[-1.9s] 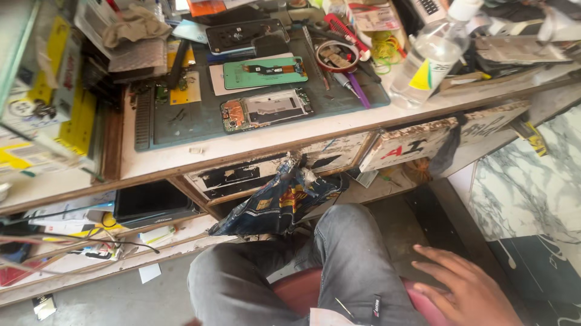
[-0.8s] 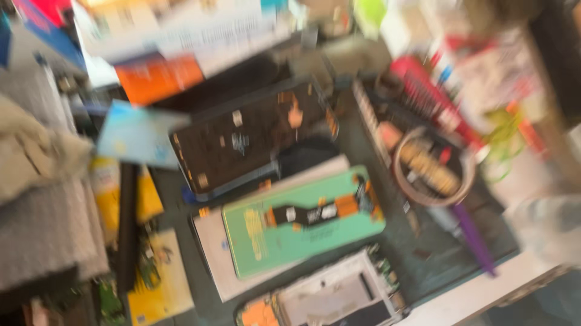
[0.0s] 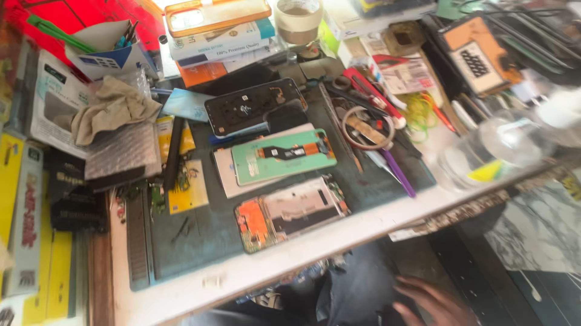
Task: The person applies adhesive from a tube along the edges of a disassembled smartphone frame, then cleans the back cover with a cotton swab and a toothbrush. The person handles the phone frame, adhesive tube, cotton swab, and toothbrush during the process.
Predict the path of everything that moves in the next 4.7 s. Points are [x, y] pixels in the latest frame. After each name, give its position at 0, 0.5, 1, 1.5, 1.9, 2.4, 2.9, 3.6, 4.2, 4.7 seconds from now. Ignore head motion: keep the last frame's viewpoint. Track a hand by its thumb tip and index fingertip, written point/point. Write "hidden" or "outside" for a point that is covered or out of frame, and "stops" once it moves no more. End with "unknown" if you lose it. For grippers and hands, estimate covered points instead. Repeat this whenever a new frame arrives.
left hand: outside/[298, 304] outside/[313, 321] outside/[311, 323] outside/[319, 324] outside [257, 317]/[256, 310] [255, 290]/[237, 300] outside outside outside
right hand: [398, 307]/[401, 289] [355, 234]/[344, 202] [338, 195]/[320, 160] [424, 109]/[414, 95] [438, 105]/[426, 83] [459, 203]/[460, 193] [492, 218]/[505, 216] [433, 239]/[445, 232] [349, 296]/[357, 285] outside

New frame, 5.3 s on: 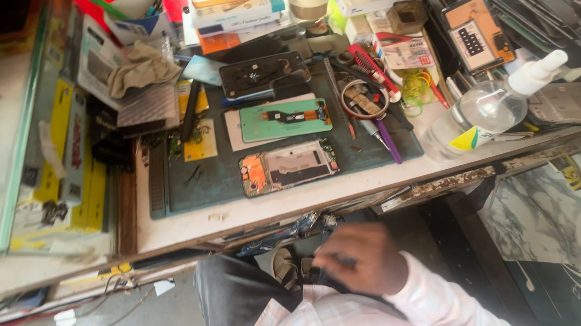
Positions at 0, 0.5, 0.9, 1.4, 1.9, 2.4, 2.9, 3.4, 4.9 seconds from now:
white adhesive tube: hidden [305, 280] [310, 265] [314, 274] [304, 274] [324, 234] [342, 247] [328, 248] [327, 249]
left hand: [201, 287]/[195, 275] [282, 289]/[280, 279] [298, 286]/[295, 275] [300, 289]/[298, 278] [303, 294]/[302, 284] [329, 255]/[323, 250] [342, 264]/[321, 231] [327, 254]/[324, 246] [340, 264]/[326, 269]
right hand: [315, 265]/[320, 254] [315, 260]/[331, 258] [331, 251]/[335, 247] [330, 246]/[346, 245] [370, 144]/[377, 135] [326, 282]/[334, 246] [358, 240]/[353, 231] [341, 250]/[340, 240] [344, 261]/[351, 265]

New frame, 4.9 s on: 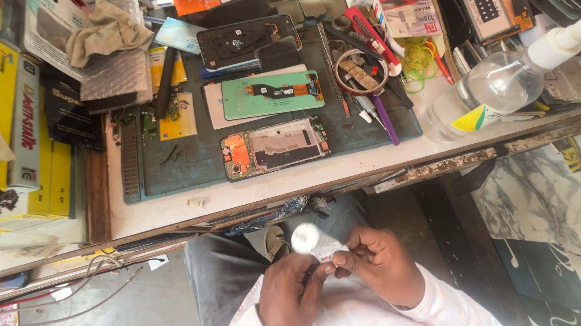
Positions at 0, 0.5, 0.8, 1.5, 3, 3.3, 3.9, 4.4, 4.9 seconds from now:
white adhesive tube: [320, 245] [354, 230] [356, 227] [356, 232] [350, 224] [347, 222] [345, 233] [349, 236] [354, 235]
left hand: [333, 262]/[318, 266] [342, 255]/[349, 252] [350, 250]/[359, 254] [351, 244]/[355, 251] [344, 249]/[340, 267] [349, 250]/[339, 267] [344, 248]/[344, 250] [340, 246]/[350, 254] [344, 252]/[335, 261]
right hand: [338, 258]/[345, 262] [350, 262]/[338, 259] [355, 258]/[345, 266] [356, 244]/[341, 253] [353, 257]/[343, 252] [356, 252]/[349, 260] [352, 246]/[344, 240] [354, 260]/[358, 249] [358, 252]/[345, 250]

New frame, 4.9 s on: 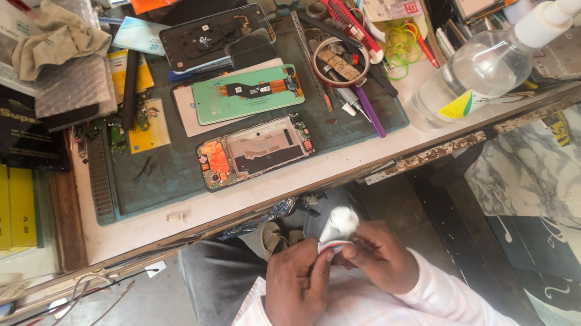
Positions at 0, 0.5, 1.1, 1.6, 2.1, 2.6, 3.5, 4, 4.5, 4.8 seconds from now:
white adhesive tube: [339, 232] [326, 231] [332, 234] [328, 238] [328, 244] [328, 244] [326, 251] [324, 251] [327, 246] [330, 236]
left hand: [329, 251]/[321, 260] [327, 253]/[331, 245] [331, 252]/[332, 264] [323, 247]/[328, 248] [319, 247]/[312, 245] [320, 247]/[313, 255] [316, 261]/[311, 262] [309, 251]/[308, 245] [311, 253]/[315, 251] [327, 254]/[323, 247]
right hand: [343, 250]/[330, 248] [337, 254]/[322, 251] [340, 244]/[329, 254] [331, 245]/[322, 244] [339, 239]/[323, 229] [331, 268]/[321, 239] [339, 252]/[333, 247] [339, 240]/[321, 234] [334, 271]/[338, 243] [333, 252]/[339, 238]

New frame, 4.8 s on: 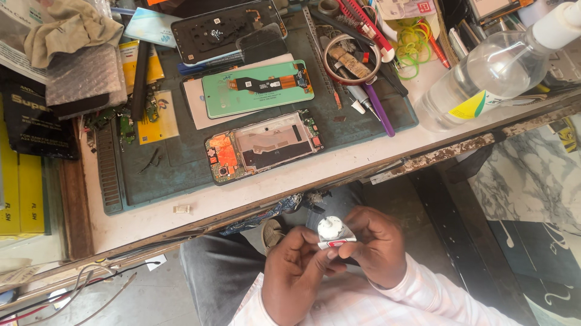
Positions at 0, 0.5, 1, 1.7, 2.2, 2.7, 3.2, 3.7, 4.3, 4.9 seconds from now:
disassembled smartphone frame: [265, 147] [265, 147] [265, 147] [270, 133] [266, 210] [302, 212] [311, 217] stops
white adhesive tube: [335, 234] [344, 210] [370, 173] [383, 167] [381, 191] [316, 266] [295, 267] [298, 265] stops
left hand: [331, 252]/[328, 245] [338, 246]/[332, 234] [274, 183]/[254, 123] [279, 181]/[267, 83] [231, 196]/[279, 166] [275, 183]/[312, 187] [286, 184]/[322, 187] [289, 183]/[322, 190] stops
right hand: [338, 250]/[344, 236] [358, 224]/[335, 201] [370, 183]/[378, 153] [376, 172]/[392, 141] [376, 195]/[389, 159] [329, 272]/[305, 245] [319, 275]/[287, 251] [323, 274]/[289, 244] [321, 271]/[288, 241] [324, 268]/[293, 240]

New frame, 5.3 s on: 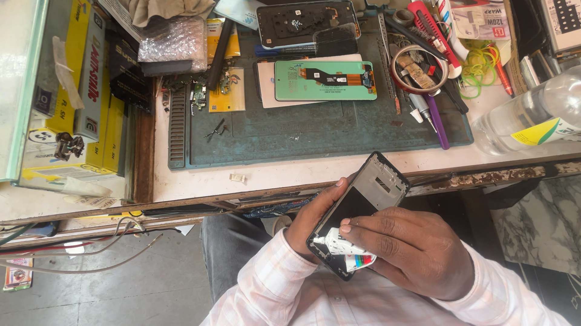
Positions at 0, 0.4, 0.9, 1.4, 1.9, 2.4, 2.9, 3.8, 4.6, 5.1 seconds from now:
disassembled smartphone frame: [359, 214] [358, 213] [357, 213] [357, 212] [357, 213] [358, 217] [344, 257] stops
white adhesive tube: [348, 248] [348, 246] [347, 245] [348, 244] [349, 244] [355, 249] [334, 280] [332, 275] [337, 270] [341, 266]
left hand: [339, 180]/[370, 191] [336, 181]/[368, 194] [334, 179]/[368, 194] [332, 177]/[368, 193] [332, 178]/[367, 191] [332, 185]/[369, 192] [324, 230]/[350, 238] [327, 227]/[350, 237] [326, 228]/[351, 242] [324, 231]/[352, 243]
right hand: [362, 258]/[347, 226] [363, 255]/[348, 225] [361, 256]/[348, 225] [362, 255]/[349, 224] [361, 255]/[350, 223] [369, 255]/[357, 227] [336, 293]/[332, 263] [331, 290]/[334, 262] [337, 284]/[339, 257] [340, 278]/[343, 254]

